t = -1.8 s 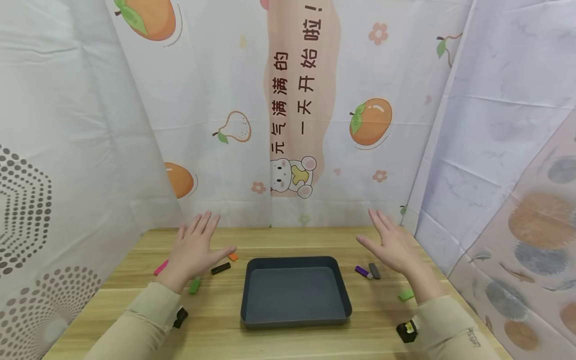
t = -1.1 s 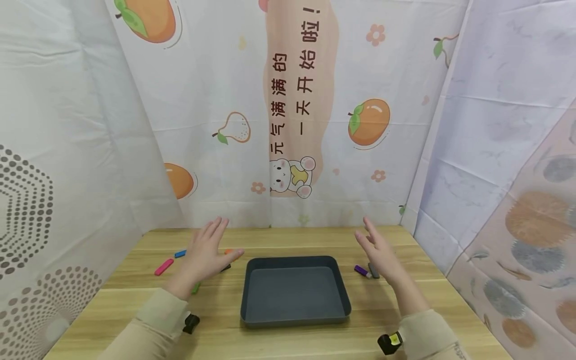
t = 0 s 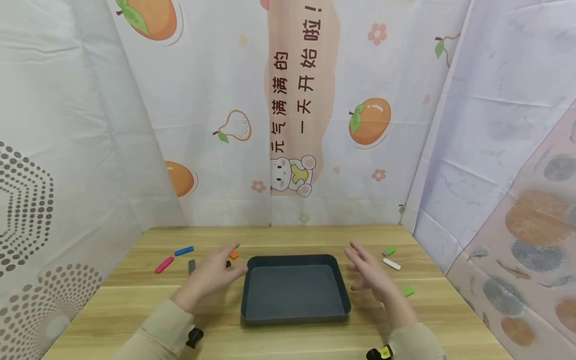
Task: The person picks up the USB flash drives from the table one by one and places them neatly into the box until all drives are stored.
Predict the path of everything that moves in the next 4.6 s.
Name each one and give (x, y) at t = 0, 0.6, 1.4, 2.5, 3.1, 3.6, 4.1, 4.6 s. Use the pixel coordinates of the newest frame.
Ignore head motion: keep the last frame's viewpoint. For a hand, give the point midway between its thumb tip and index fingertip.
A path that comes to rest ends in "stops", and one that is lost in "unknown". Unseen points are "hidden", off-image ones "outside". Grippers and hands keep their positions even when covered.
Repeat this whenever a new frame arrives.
left hand: (240, 257) (242, 266) (242, 276) (238, 253) (230, 245) (215, 231) (202, 229) (187, 240)
right hand: (349, 248) (342, 264) (339, 279) stops

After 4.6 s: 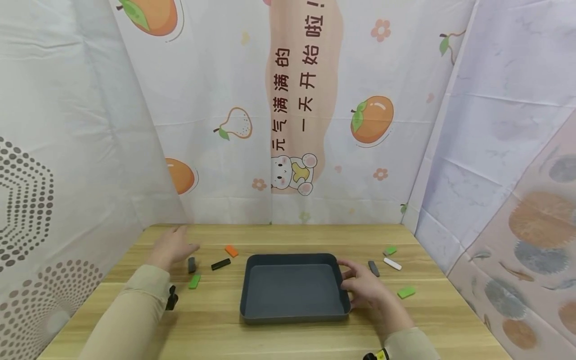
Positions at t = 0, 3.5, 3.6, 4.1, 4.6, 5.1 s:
pink USB flash drive: hidden hidden hidden (180, 247) (200, 238) (217, 235)

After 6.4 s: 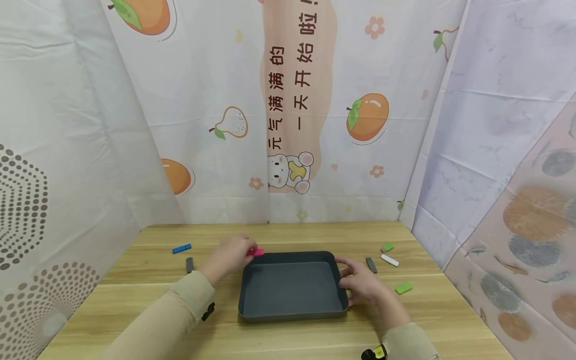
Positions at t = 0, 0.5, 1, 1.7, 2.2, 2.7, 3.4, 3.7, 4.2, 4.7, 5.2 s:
pink USB flash drive: (256, 252) (264, 259) (268, 263) stops
left hand: (250, 259) (256, 266) (259, 270) (260, 273) (262, 274) (263, 273) (266, 258) (262, 246) (260, 231) (248, 221) (232, 219)

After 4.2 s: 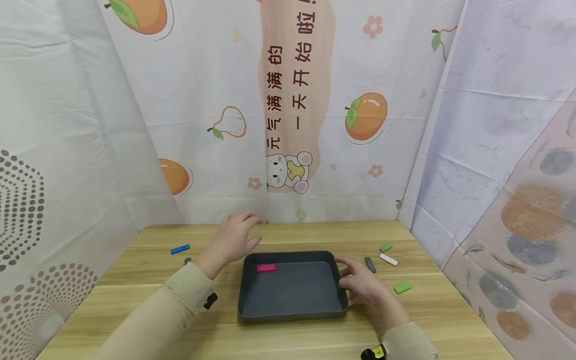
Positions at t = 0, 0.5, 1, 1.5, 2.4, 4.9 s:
left hand: (258, 231) (247, 221) (231, 219) (212, 222) (187, 237) (167, 266)

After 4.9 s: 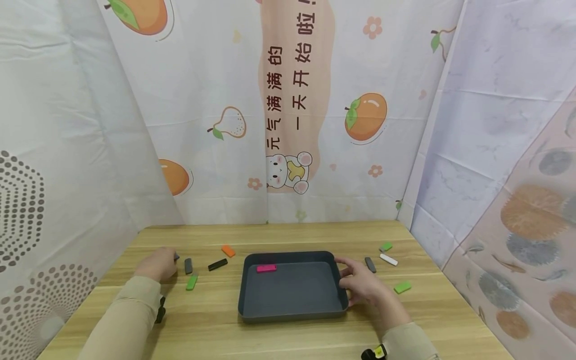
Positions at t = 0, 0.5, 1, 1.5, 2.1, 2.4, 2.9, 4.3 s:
blue USB flash drive: (176, 258) (175, 262) hidden hidden (174, 264) (175, 265) (176, 258) (210, 236)

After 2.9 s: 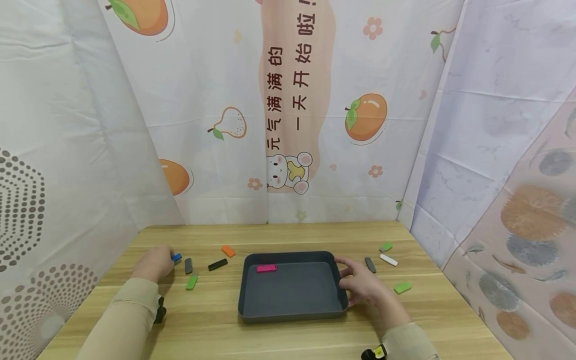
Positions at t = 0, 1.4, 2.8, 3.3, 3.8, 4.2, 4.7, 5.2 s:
blue USB flash drive: (176, 258) (210, 236) (249, 247) (254, 253) (260, 260) (264, 264) (269, 268) (271, 272)
left hand: (166, 265) (205, 240) (244, 252) (250, 259) (255, 265) (257, 271) (262, 275) (264, 277)

